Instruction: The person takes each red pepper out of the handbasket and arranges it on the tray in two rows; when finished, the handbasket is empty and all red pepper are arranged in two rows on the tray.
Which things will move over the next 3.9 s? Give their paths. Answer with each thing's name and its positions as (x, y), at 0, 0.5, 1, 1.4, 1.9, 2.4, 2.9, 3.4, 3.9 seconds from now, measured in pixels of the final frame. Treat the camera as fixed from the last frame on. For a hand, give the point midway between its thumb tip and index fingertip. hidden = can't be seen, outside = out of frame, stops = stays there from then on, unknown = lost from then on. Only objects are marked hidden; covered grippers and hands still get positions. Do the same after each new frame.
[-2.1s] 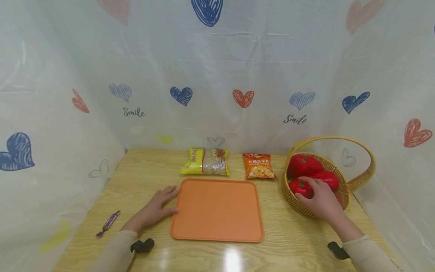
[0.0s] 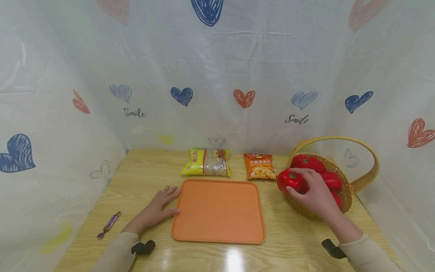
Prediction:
red bell pepper: (290, 181) (277, 182) (260, 185) (246, 187) (228, 188) (216, 187) (207, 184) (199, 184) (194, 183)
right hand: (289, 182) (275, 184) (258, 187) (243, 189) (224, 190) (212, 189) (202, 186) (193, 185) (188, 184)

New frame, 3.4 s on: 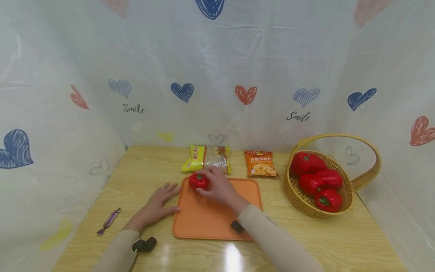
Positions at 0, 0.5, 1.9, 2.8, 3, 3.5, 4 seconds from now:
right hand: (194, 183) (189, 182) (191, 182) (218, 180) (223, 181) (240, 181) (256, 182)

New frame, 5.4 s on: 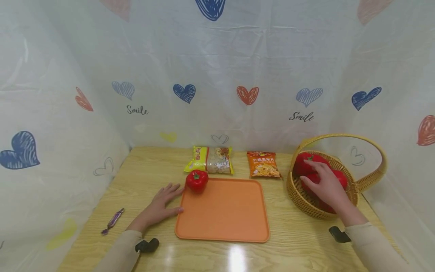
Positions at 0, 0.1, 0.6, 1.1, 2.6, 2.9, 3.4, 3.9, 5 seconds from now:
right hand: (303, 171) (304, 170) (306, 164) (307, 160) (306, 163) (306, 163) (306, 163) (305, 162) (311, 165)

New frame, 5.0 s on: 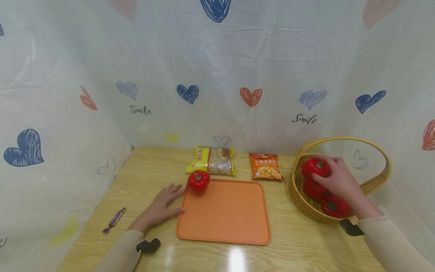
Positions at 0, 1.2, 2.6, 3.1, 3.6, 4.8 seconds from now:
red bell pepper: (316, 169) (316, 178) (293, 186) (281, 189) (271, 190) (244, 186)
right hand: (313, 167) (313, 175) (290, 185) (277, 188) (268, 190) (240, 186)

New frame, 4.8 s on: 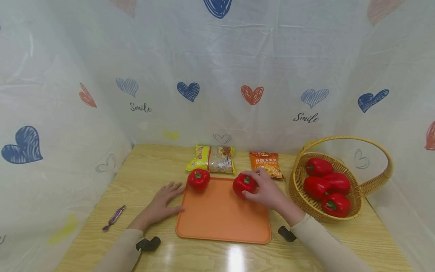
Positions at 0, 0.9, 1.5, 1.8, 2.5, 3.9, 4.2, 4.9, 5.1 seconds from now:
red bell pepper: (245, 185) (231, 183) (227, 180) stops
right hand: (241, 185) (227, 182) (223, 179) (223, 179) (223, 180) (240, 182) (246, 184) (262, 187) (268, 187)

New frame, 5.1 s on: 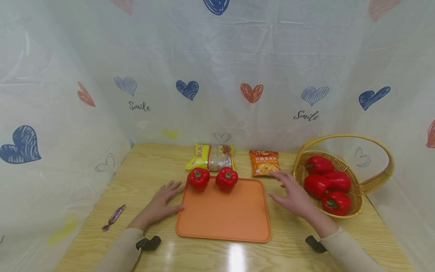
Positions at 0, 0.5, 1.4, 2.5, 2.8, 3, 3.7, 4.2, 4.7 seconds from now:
right hand: (268, 185) (284, 183) (312, 183) (316, 187) stops

